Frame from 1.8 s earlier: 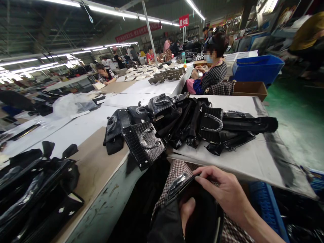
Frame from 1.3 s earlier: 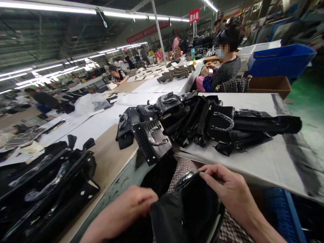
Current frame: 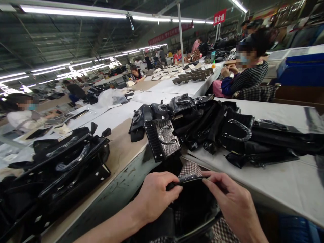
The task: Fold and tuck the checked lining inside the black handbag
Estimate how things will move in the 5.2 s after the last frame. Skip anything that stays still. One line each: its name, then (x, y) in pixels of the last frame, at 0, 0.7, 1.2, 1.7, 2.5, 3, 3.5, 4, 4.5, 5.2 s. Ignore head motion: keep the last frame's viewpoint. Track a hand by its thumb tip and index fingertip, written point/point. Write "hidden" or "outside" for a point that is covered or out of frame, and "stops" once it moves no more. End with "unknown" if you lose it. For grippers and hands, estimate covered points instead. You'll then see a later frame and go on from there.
black handbag: (188, 208) (199, 208) (199, 211) (197, 209) (202, 209) (198, 213) (184, 191) (218, 222) outside (228, 231)
left hand: (178, 187)/(181, 189) (184, 186)/(182, 196) (191, 184)/(188, 193) (206, 183)/(203, 188) (203, 184)/(200, 190) (209, 190)/(207, 186) (196, 153)/(200, 149) (186, 168)/(187, 171) (198, 202)/(226, 226) (233, 196)/(226, 193)
right hand: (206, 181)/(208, 186) (213, 179)/(213, 184) (212, 180)/(213, 185) (214, 185)/(215, 191) (217, 186)/(217, 193) (216, 185)/(231, 196) (212, 220)/(209, 187) (260, 229)/(247, 239) outside/(226, 216) (243, 236)/(235, 212)

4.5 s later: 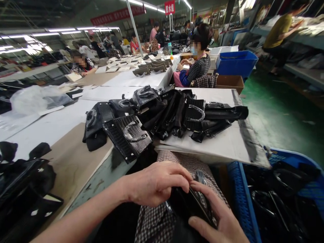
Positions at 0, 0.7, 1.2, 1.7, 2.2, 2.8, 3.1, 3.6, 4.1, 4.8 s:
black handbag: (187, 215) (194, 198) (194, 193) (192, 198) (191, 194) (190, 189) (190, 191) (192, 189) (172, 171) (179, 181)
left hand: (167, 189)/(189, 197) (194, 169)/(189, 169) (195, 165)/(190, 165) (196, 171)/(188, 172) (193, 170)/(185, 172) (188, 165)/(186, 167) (188, 163)/(186, 167) (188, 166)/(185, 171) (174, 166)/(174, 159) (174, 162)/(179, 160)
right hand: (193, 218)/(191, 188) (204, 196)/(198, 180) (208, 189)/(203, 175) (199, 181)/(190, 170) (201, 180)/(191, 170) (201, 178)/(191, 168) (201, 179)/(191, 170) (200, 186)/(190, 172) (180, 171)/(173, 164) (187, 164)/(179, 160)

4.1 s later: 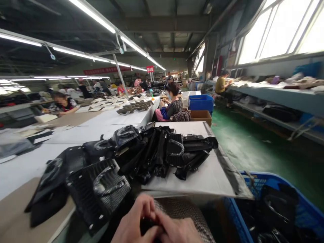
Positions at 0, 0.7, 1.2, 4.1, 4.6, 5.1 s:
black handbag: (152, 231) outside (158, 241) hidden outside outside
left hand: (153, 223)/(151, 213) (153, 217)/(159, 213) (152, 213)/(156, 209) unknown
right hand: (162, 229)/(154, 219) (168, 217)/(160, 211) (164, 211)/(155, 205) unknown

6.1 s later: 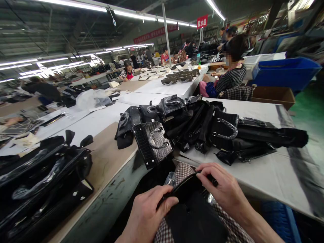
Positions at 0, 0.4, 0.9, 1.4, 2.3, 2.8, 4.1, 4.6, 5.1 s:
black handbag: (190, 213) (190, 211) (184, 217) (187, 224) (187, 213) (189, 211) (218, 203) (210, 225) (199, 229)
left hand: (175, 199)/(175, 192) (172, 193)/(174, 195) (187, 188)/(182, 188) (180, 199)/(179, 196) (189, 185)/(189, 188) (191, 184)/(191, 185) (187, 167)/(187, 176) (192, 199)/(189, 213) unknown
right hand: (200, 175)/(202, 179) (198, 174)/(200, 181) (198, 181)/(200, 190) (200, 183)/(202, 190) (200, 192)/(201, 195) (206, 184)/(207, 191) (217, 184)/(199, 156) (212, 234)/(215, 201) (225, 236)/(213, 234)

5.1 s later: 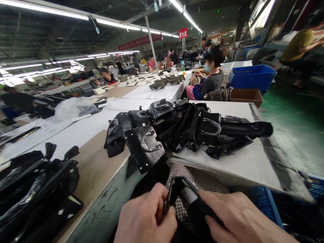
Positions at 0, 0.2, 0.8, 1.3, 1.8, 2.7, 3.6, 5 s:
black handbag: (192, 215) (183, 209) (195, 217) (203, 222) (205, 217) (198, 211) (192, 212) (192, 215)
right hand: (214, 215)/(204, 215) (196, 198)/(188, 202) (203, 207)/(196, 192) (206, 199)/(199, 187) (210, 196)/(203, 182) (209, 185)/(200, 178) (194, 187)/(194, 198) (194, 193)/(181, 180)

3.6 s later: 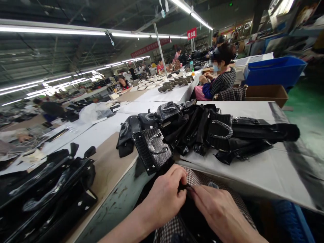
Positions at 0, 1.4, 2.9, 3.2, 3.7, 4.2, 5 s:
black handbag: (191, 217) (191, 221) (191, 230) (193, 229) (194, 225) (194, 232) (188, 209)
left hand: (180, 191)/(186, 186) (185, 191)/(190, 193) (174, 191)/(179, 194) (182, 193)/(187, 195) (182, 190)/(186, 195) (189, 198)/(181, 177) (176, 185)/(178, 176)
right hand: (195, 192)/(195, 204) (196, 198)/(183, 184) (191, 199)/(181, 188) (194, 199)/(182, 182) (192, 197)/(182, 192) (187, 188)/(175, 182) (200, 177)/(194, 181)

